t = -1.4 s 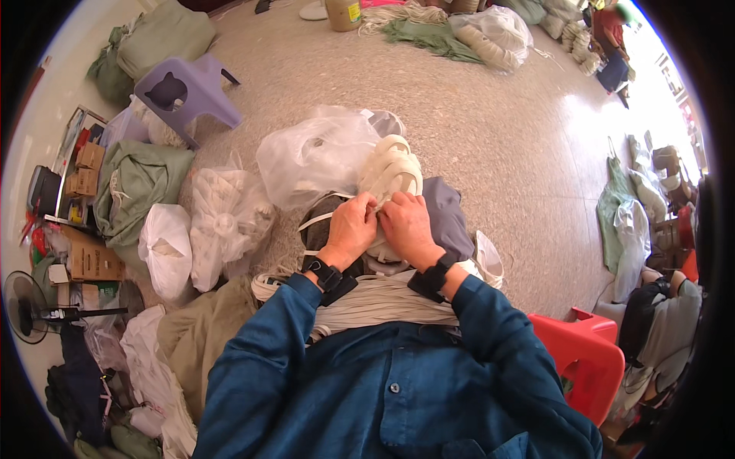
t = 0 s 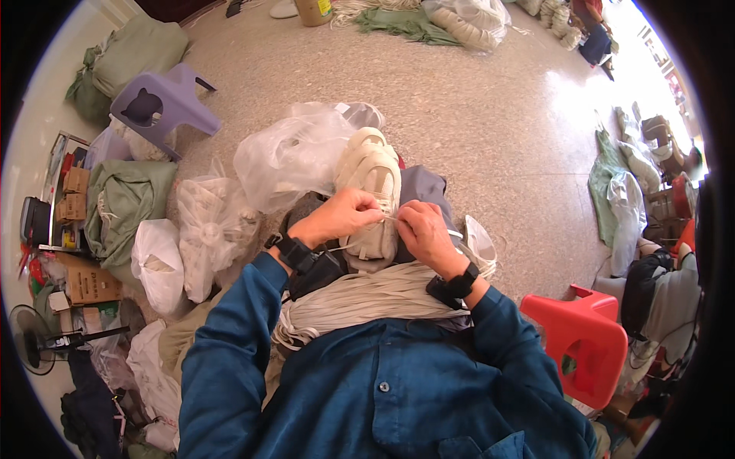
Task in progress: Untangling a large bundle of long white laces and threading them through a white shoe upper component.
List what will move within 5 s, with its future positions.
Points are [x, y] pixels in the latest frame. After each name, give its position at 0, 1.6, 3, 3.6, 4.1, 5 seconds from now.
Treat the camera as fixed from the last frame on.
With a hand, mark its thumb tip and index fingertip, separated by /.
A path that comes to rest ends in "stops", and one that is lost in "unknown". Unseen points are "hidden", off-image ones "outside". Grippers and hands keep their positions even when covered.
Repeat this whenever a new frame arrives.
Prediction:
white shoe upper: [370, 195] [368, 189] [365, 174] [368, 173] [367, 180] [369, 186]
single white shoelace: [388, 216] [370, 192] stops
left hand: [381, 213]/[378, 214] [358, 243]/[352, 214] [356, 212]/[344, 176] [350, 219]/[348, 180] [355, 222]/[351, 183] [365, 217]/[356, 177]
right hand: [399, 224]/[402, 221] [382, 259]/[401, 244] [374, 219]/[395, 207] [375, 225]/[394, 214] [380, 229]/[400, 219] [393, 218]/[410, 212]

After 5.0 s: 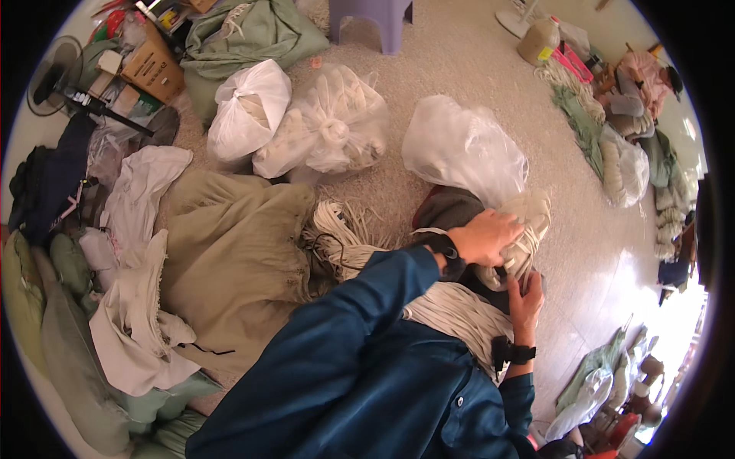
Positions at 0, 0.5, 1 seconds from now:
bundle of long white laces: [431, 301] [431, 301] [409, 302]
left hand: [499, 256]/[520, 225] [323, 214]/[318, 198] [367, 253]/[375, 243]

